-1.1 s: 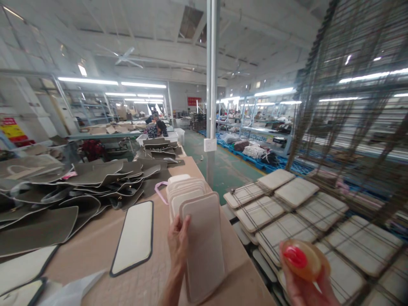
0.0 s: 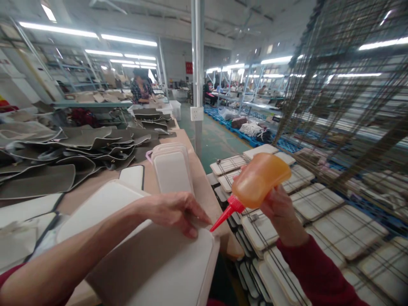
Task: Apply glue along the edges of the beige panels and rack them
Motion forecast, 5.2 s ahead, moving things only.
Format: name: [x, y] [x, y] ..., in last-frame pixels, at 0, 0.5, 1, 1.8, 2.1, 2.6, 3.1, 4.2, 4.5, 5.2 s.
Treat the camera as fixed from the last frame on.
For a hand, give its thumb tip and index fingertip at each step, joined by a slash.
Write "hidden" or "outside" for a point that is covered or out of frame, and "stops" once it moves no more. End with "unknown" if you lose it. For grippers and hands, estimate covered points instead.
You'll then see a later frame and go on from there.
amber glue bottle with red nozzle: [259, 182] [235, 176] [229, 177] [233, 177] [233, 177] [229, 181] [229, 187] [232, 192] [236, 191] [231, 181]
beige rounded panel: [159, 268] [131, 254] [124, 249] [122, 241] [120, 238] [118, 238] [119, 239] [122, 227] [126, 226] [141, 220]
left hand: [200, 241]/[214, 236] [173, 232]/[191, 230] [167, 227]/[185, 224] [168, 214]/[184, 212] [165, 209]/[182, 206] [164, 203]/[178, 203] [163, 198]/[177, 194] [159, 184]/[172, 177] [157, 178]/[168, 171] [156, 176]/[160, 168]
right hand: [266, 187]/[256, 166] [238, 183]/[236, 160] [231, 182]/[229, 160] [235, 183]/[238, 167] [235, 184]/[240, 165] [232, 189]/[237, 167] [230, 196]/[234, 164] [234, 201]/[235, 173] [235, 198]/[243, 180] [226, 187]/[246, 169]

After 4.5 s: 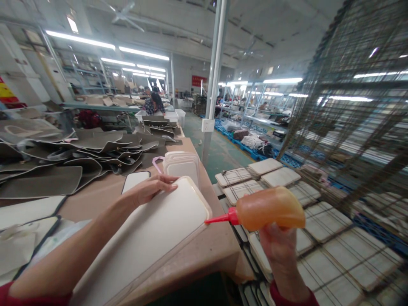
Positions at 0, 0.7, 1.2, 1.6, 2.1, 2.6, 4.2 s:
amber glue bottle with red nozzle: [266, 210] [257, 198] [246, 196] [238, 197] [229, 198] [217, 201] [202, 210]
beige rounded panel: [147, 240] [157, 233] [150, 233] [148, 237] [141, 252] [126, 271] [118, 267]
left hand: [179, 189]/[186, 182] [175, 187]/[177, 178] [169, 186]/[172, 183] [166, 184]/[166, 184] [154, 187]/[154, 187] [141, 188]/[137, 191] [129, 183]/[128, 185]
right hand: [268, 218]/[272, 199] [254, 204]/[272, 187] [241, 202]/[260, 183] [235, 203]/[255, 182] [225, 206]/[239, 180] [215, 211]/[226, 178] [201, 221]/[208, 188]

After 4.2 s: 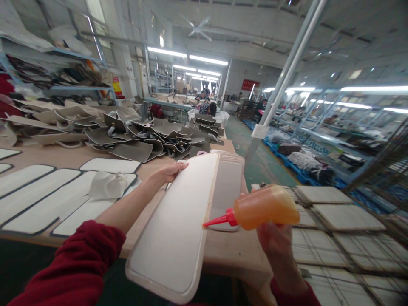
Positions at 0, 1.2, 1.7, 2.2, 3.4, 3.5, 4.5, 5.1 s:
amber glue bottle with red nozzle: [263, 208] [261, 220] [265, 221] [269, 201] [308, 187] [309, 188] [304, 198] [301, 199]
beige rounded panel: [175, 225] hidden [180, 202] [186, 192] [187, 212] [187, 212] [199, 212] [194, 215]
right hand: [264, 217]/[272, 191] [261, 230]/[270, 193] [268, 233]/[277, 196] [282, 201]/[274, 191] [316, 196]/[316, 170] [316, 197]/[316, 170] [314, 203]/[308, 190] [309, 207]/[309, 186]

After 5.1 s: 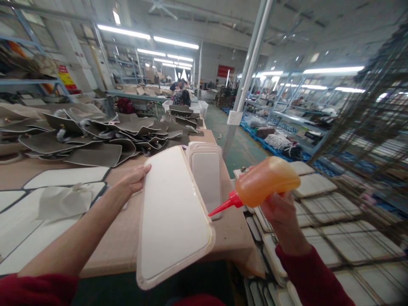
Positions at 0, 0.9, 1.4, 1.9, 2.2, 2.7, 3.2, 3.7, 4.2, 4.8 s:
amber glue bottle with red nozzle: [265, 182] [264, 198] [255, 207] [246, 216] [259, 219] [290, 227] [278, 228] [343, 218] [353, 196] [351, 202]
beige rounded panel: [173, 214] [170, 205] [171, 190] [173, 175] [213, 185] [252, 194] [238, 194] [209, 196] [204, 205] [199, 205]
left hand: [153, 168]/[158, 165] [144, 167]/[150, 164] unknown
right hand: [270, 189]/[271, 167] [264, 209]/[272, 177] [256, 215]/[265, 201] [257, 217]/[246, 207] [274, 224]/[260, 211] [303, 231]/[289, 219] [291, 236]/[275, 221] [369, 226]/[347, 209] [363, 204]/[369, 193] [358, 212]/[363, 197]

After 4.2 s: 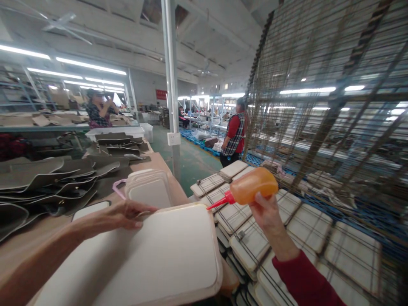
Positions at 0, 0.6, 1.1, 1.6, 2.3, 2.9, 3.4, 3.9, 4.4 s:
amber glue bottle with red nozzle: [252, 187] [253, 191] [250, 196] [249, 200] [252, 205] [253, 209] [254, 210] [253, 214] [250, 220]
beige rounded panel: [140, 258] [129, 264] [124, 267] [122, 265] [123, 263] [123, 262] [128, 262] [137, 257] [146, 251]
left hand: [146, 223]/[158, 211] [142, 226]/[160, 214] [138, 225]/[158, 213] [134, 226]/[155, 215] [132, 227]/[153, 216] [131, 226]/[152, 215] [130, 226]/[150, 214] [131, 231]/[147, 214] [137, 232]/[150, 218]
right hand: [255, 192]/[259, 181] [256, 198]/[258, 184] [255, 203]/[255, 185] [255, 209]/[255, 193] [257, 214]/[249, 186] [258, 218]/[252, 188] [256, 219]/[254, 191] [252, 222]/[264, 199] [248, 224]/[265, 210]

